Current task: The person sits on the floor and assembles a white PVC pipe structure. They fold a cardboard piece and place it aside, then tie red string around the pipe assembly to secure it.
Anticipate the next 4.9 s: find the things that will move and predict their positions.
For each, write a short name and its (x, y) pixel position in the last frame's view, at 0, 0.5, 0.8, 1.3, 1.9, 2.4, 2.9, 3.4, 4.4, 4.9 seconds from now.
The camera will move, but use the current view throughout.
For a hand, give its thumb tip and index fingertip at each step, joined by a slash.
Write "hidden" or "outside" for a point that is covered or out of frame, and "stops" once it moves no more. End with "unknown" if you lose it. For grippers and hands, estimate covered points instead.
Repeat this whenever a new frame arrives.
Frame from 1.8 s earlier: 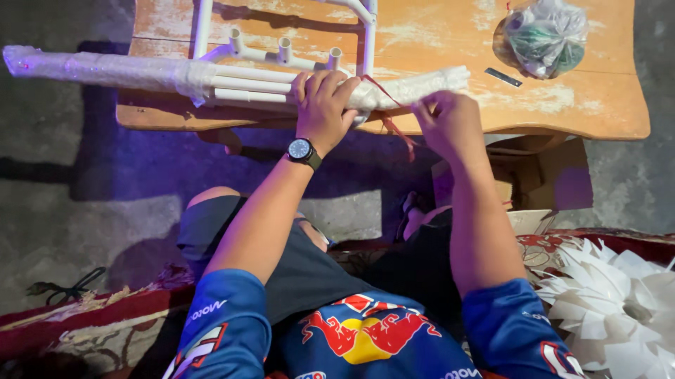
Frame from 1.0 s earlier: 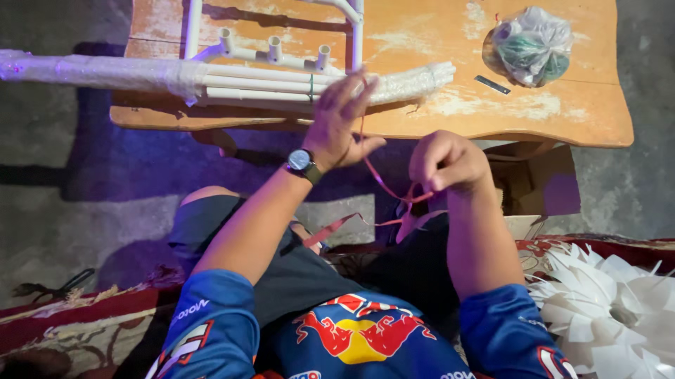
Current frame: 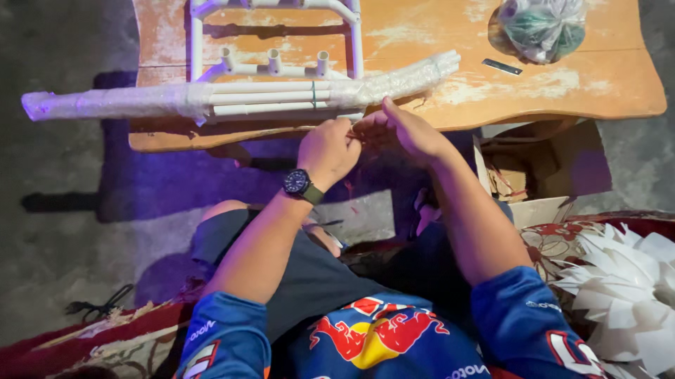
red string: (354, 138) (347, 117) (330, 128) (335, 143) (365, 129) (316, 137) (337, 127) (347, 123) (337, 142) (361, 120)
left hand: (358, 138)/(351, 134) (339, 116)/(346, 131) (316, 105)/(326, 118) (321, 112)/(327, 106) (350, 131)/(362, 145) (303, 96)/(310, 81) (308, 103)/(329, 109) (331, 116)/(343, 136) (331, 109)/(334, 110) (357, 129)/(367, 142)
right hand: (388, 106)/(362, 131) (373, 99)/(373, 110) (348, 116)/(352, 120) (336, 151)/(336, 148) (394, 103)/(388, 107) (324, 159)/(323, 156) (344, 132)/(342, 132) (358, 119)/(353, 126) (341, 160)/(346, 156) (368, 125)/(365, 118)

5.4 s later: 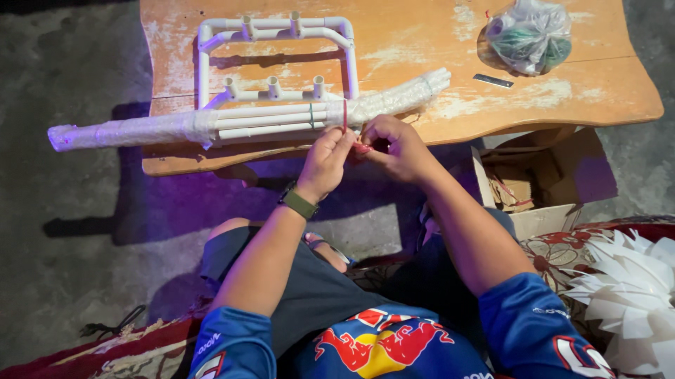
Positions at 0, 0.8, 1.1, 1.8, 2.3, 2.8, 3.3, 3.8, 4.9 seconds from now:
left hand: (351, 136)/(361, 143) (356, 145)/(357, 147) (357, 141)/(359, 140) (367, 146)/(358, 141) (350, 132)/(350, 131) (351, 133)/(349, 133) (357, 141)/(359, 135) (354, 133)/(356, 141) (358, 136)/(361, 136)
right hand: (359, 154)/(367, 148) (365, 148)/(366, 144) (370, 137)/(371, 132) (367, 139)/(372, 134) (370, 140)/(362, 136) (362, 140)/(366, 126) (363, 141)/(367, 141) (360, 146)/(365, 142) (368, 133)/(372, 130)

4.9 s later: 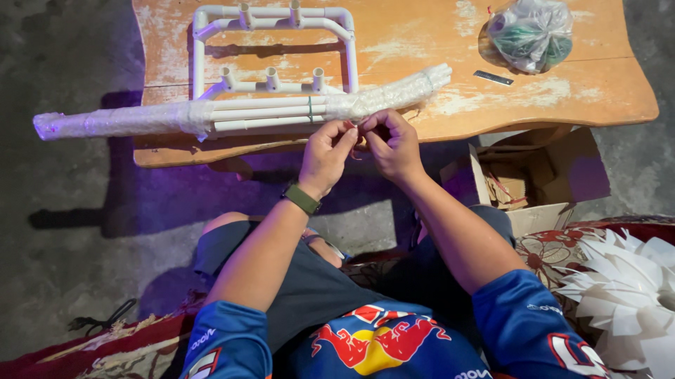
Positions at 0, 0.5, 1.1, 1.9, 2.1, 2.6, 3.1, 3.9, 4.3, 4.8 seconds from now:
red string: (356, 138) (360, 134) (355, 138) (356, 135) (359, 132) (367, 133) (370, 127) (535, 188) (507, 195) (518, 195)
left hand: (355, 133)/(358, 133) (359, 137)/(360, 130) (349, 130)/(350, 125) (352, 130)/(355, 129) (355, 135)/(353, 130) (357, 133)/(356, 132) (359, 122)/(355, 112) (447, 141)/(444, 136) (470, 148)/(468, 142) (385, 92)/(381, 87)
right hand: (365, 130)/(369, 127) (361, 129)/(361, 112) (359, 132)/(359, 130) (362, 131)/(359, 125) (364, 127)/(364, 126) (384, 100)/(386, 102) (380, 114)/(376, 116) (557, 186)/(557, 185) (527, 185)/(543, 194) (529, 101)/(545, 84)

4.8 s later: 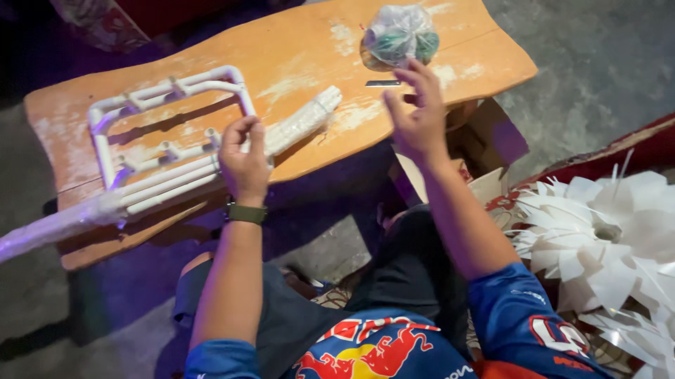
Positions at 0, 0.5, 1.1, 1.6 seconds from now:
plastic-wrapped bundle of white PVC pipes: (154, 189) (168, 179) (161, 181) (144, 174)
left hand: (258, 127)/(255, 123) (189, 177)/(171, 167) (196, 172)/(180, 161) (163, 166)/(149, 163)
right hand: (389, 96)/(398, 76) (253, 167)/(239, 139) (249, 166)/(240, 133) (236, 173)/(240, 140)

